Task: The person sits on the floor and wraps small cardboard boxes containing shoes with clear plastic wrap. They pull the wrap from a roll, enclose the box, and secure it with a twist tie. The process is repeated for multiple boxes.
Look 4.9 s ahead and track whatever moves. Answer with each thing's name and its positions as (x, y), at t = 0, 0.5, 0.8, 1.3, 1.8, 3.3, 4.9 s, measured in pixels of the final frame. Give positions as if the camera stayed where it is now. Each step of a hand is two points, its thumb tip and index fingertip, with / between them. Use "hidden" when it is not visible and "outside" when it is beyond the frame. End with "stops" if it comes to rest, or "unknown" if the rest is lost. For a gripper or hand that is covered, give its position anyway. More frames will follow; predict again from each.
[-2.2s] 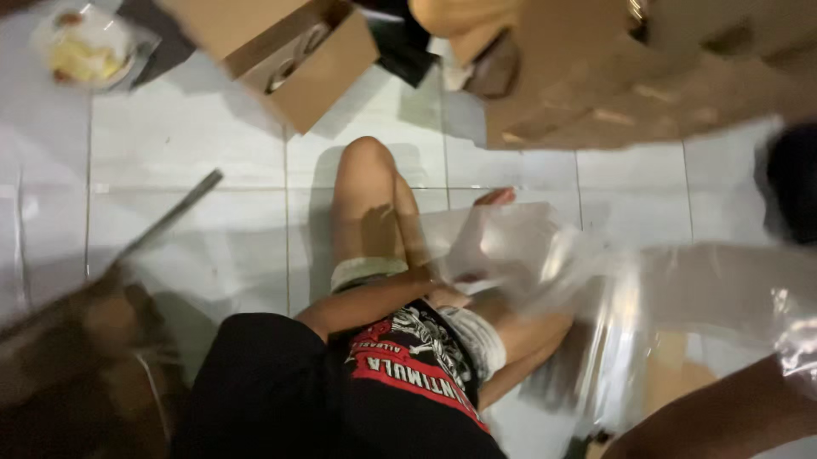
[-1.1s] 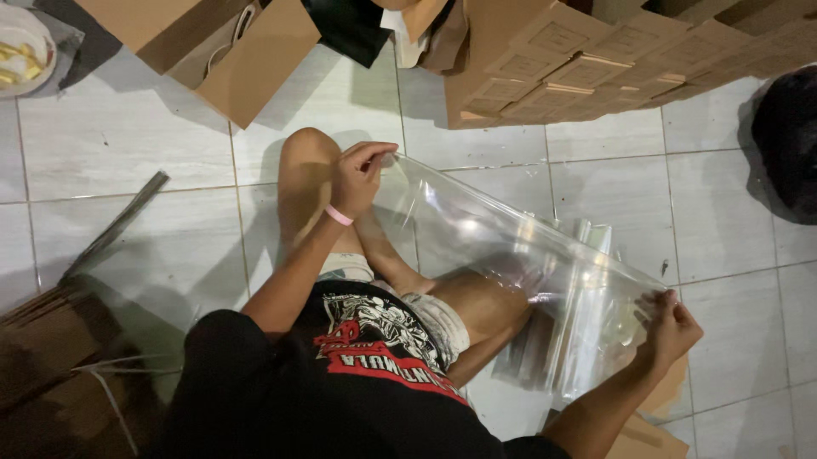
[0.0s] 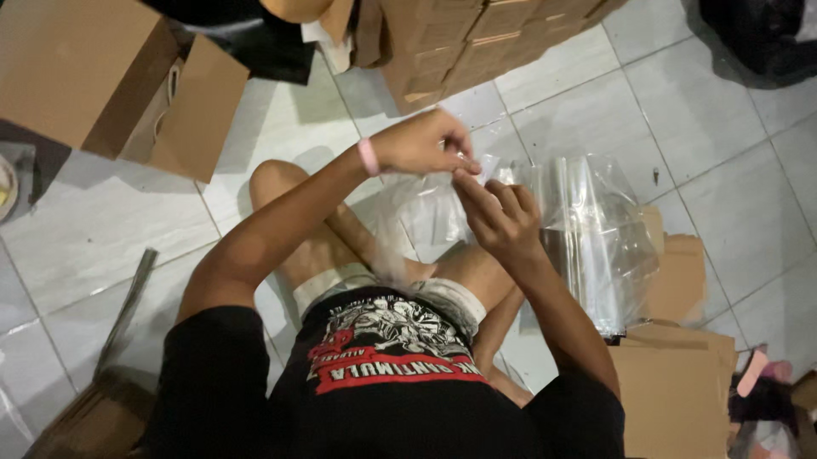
clear plastic bag: (447, 217) (407, 186) (478, 168) (424, 177) (461, 236) stops
stack of cardboard shoe boxes: (424, 48) (424, 48) (424, 48) (424, 48) outside (462, 46) (467, 47)
tan and white sheet of material: (313, 15) (313, 15) (313, 15) (313, 15) (313, 15) (313, 15) outside
left hand: (475, 164)/(465, 163) (410, 48)/(410, 34) (428, 192)/(456, 146) (364, 129)/(369, 95) outside (410, 89)/(442, 65) outside
right hand: (466, 191)/(456, 181) (429, 251)/(429, 271) (470, 183)/(479, 173) (447, 160)/(441, 140) (386, 58)/(471, 44) (401, 132)/(445, 107) (410, 127)/(417, 120)

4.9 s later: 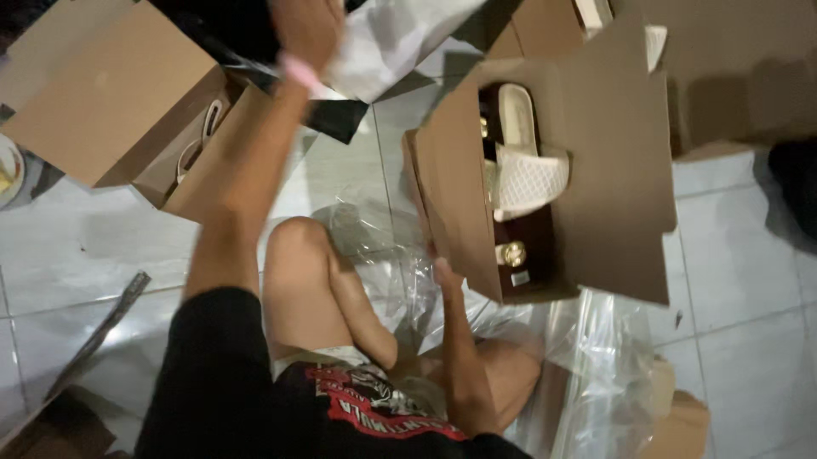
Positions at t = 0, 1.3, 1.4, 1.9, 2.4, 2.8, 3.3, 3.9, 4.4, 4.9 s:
clear plastic bag: (408, 268) (408, 268) (408, 268) (408, 268) (408, 268) (408, 268) (408, 268) (547, 357) (454, 284) (458, 271)
stack of cardboard shoe boxes: (523, 185) (472, 264) (472, 272) (466, 275) (466, 280) (466, 303) stops
tan and white sheet of material: (389, 38) (358, 432) stops
left hand: (372, 71)/outside (333, 208)/(356, 187) (355, 209)/(378, 195) (360, 208)/(382, 197) (354, 201)/(380, 204) (383, 322)/(366, 279) (391, 284)/(393, 206) (502, 447)/(502, 433) (364, 243)/(357, 241) (377, 196)/(377, 188)
right hand: (441, 228)/(449, 216) (556, 342)/(587, 303) (594, 339)/(615, 287) (592, 360)/(612, 279) (600, 368)/(588, 295) (550, 386)/(558, 321) (542, 343)/(543, 340) outside (597, 337)/(589, 347) (580, 258)/(564, 259)

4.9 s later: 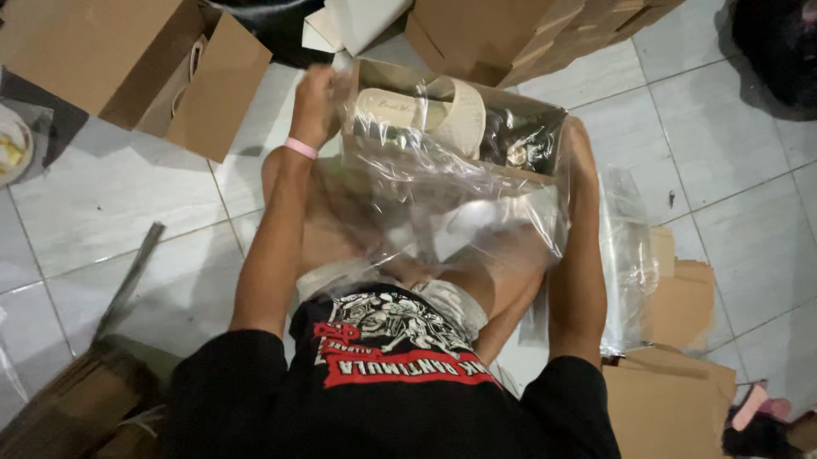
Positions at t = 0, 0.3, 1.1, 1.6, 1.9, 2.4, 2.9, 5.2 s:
clear plastic bag: (453, 191) (439, 181) (473, 101) (516, 82) (455, 109) (484, 80) (474, 107) (395, 132)
stack of cardboard shoe boxes: (453, 138) (453, 138) (437, 137) (446, 144) (447, 146) (449, 142) (452, 148) (371, 149)
left hand: (354, 76)/(354, 70) (339, 118)/(341, 116) (298, 74)/(247, 22) (357, 181)/(349, 163) (351, 185)/(346, 163) (352, 182)/(352, 180) (350, 168)/(344, 164) outside
right hand: (553, 107)/(539, 113) (510, 160)/(506, 155) (501, 148)/(486, 144) (502, 161)/(484, 148) (505, 168)/(503, 149) (699, 64)/(676, 48) (478, 174)/(480, 163) (471, 89)/(467, 132)

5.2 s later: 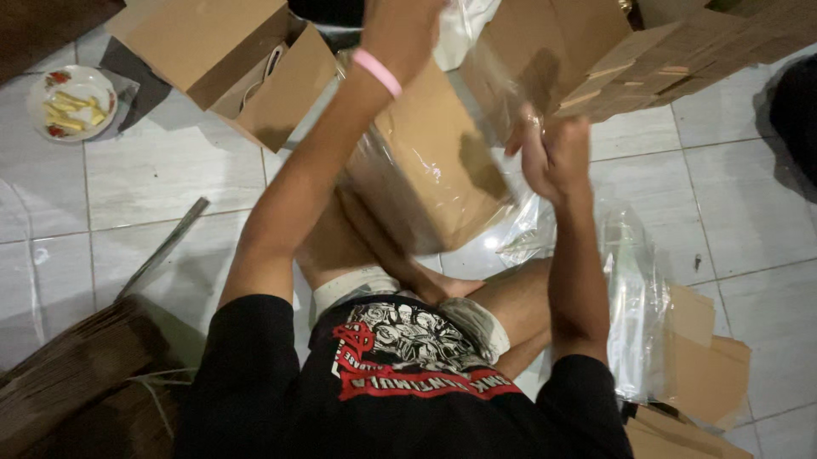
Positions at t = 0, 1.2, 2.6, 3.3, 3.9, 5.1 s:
clear plastic bag: (440, 147) (498, 349) (539, 298) (501, 270) (510, 265) (504, 269)
stack of cardboard shoe boxes: (421, 153) (491, 348) (536, 298) (504, 271) (509, 268) (501, 269)
left hand: (426, 21)/(434, 7) outside/(452, 376) (572, 404)/(516, 337) (547, 323)/(529, 316) (503, 295)/(490, 268) (504, 291)/(512, 278)
right hand: (523, 110)/(511, 149) outside/(532, 393) (473, 295)/(486, 285) (452, 269)/(461, 258) (537, 275)/(526, 261) (521, 308)/(511, 287)

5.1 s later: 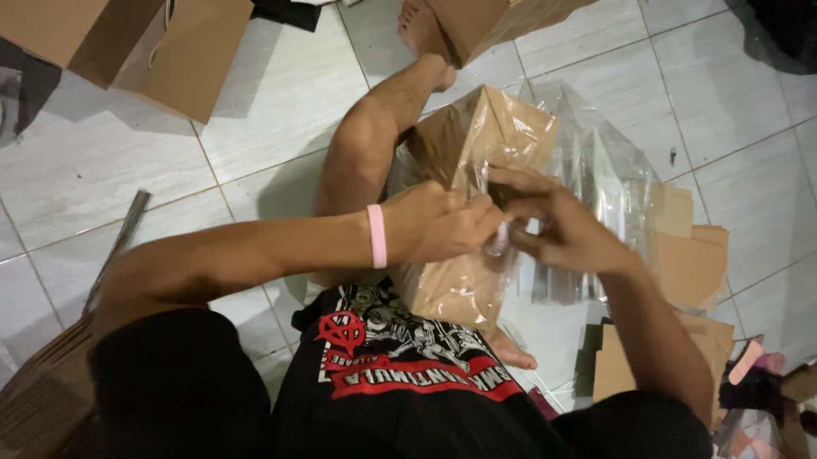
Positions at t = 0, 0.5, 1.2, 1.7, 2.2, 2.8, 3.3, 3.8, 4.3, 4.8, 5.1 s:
clear plastic bag: (475, 204) (486, 201) (480, 201) (480, 202) (476, 190) (474, 188) (458, 179) (315, 150) (120, 251) (110, 218) (110, 218)
stack of cardboard shoe boxes: (472, 204) (482, 200) (477, 195) (476, 202) (476, 190) (474, 188) (455, 177) (326, 155) (115, 256) (110, 218) (110, 218)
clear plastic bag: hidden hidden hidden hidden hidden hidden hidden hidden (540, 200) (545, 182) (548, 148)
left hand: (479, 227)/(485, 211) (488, 224)/(484, 209) (478, 183)/(487, 177) (510, 225)/(515, 220) (480, 203)/(481, 195) (474, 196)/(478, 191) (432, 180)/(427, 170) (284, 191)/(210, 144) outside (185, 211)/(174, 196) (355, 197)/(357, 188)
right hand: (499, 241)/(485, 222) (523, 208)/(518, 215) (522, 234)/(505, 247) (488, 249)/(493, 248) (496, 176)/(505, 157) (487, 219)/(489, 191) (504, 180)/(495, 188) (426, 162)/(419, 170) (300, 230)/(294, 190) (509, 215)/(545, 196) (542, 128)/(565, 115)

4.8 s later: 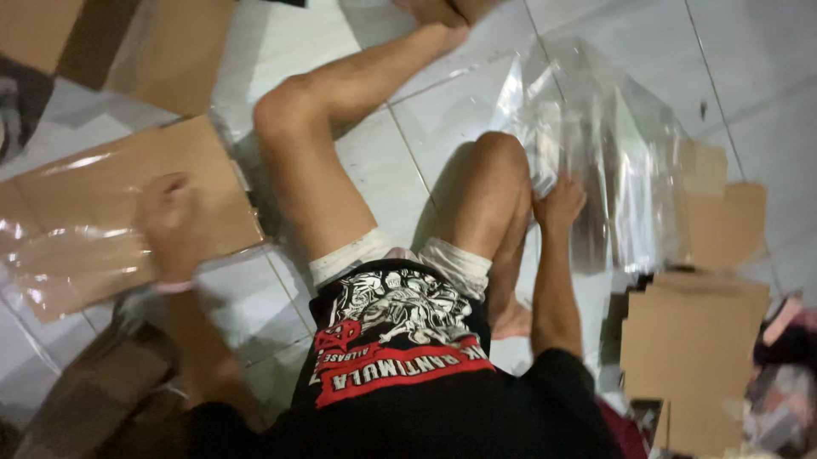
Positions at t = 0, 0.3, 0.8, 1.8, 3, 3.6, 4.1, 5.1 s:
clear plastic bag: (562, 140) (564, 103) (507, 78) (447, 144) (425, 72) (429, 46) stops
left hand: (193, 198)/(181, 184) (361, 171)/(361, 161) (430, 76)/(435, 47) (458, 131)/(458, 99) (354, 80)/(356, 63) outside outside (393, 104)/(359, 77)
right hand: (524, 180)/(562, 156) (556, 83)/(582, 66) (539, 24)/(526, 17) (469, 101)/(469, 97) (485, 123)/(492, 100) outside (455, 29)/outside (502, 37)/(491, 38)

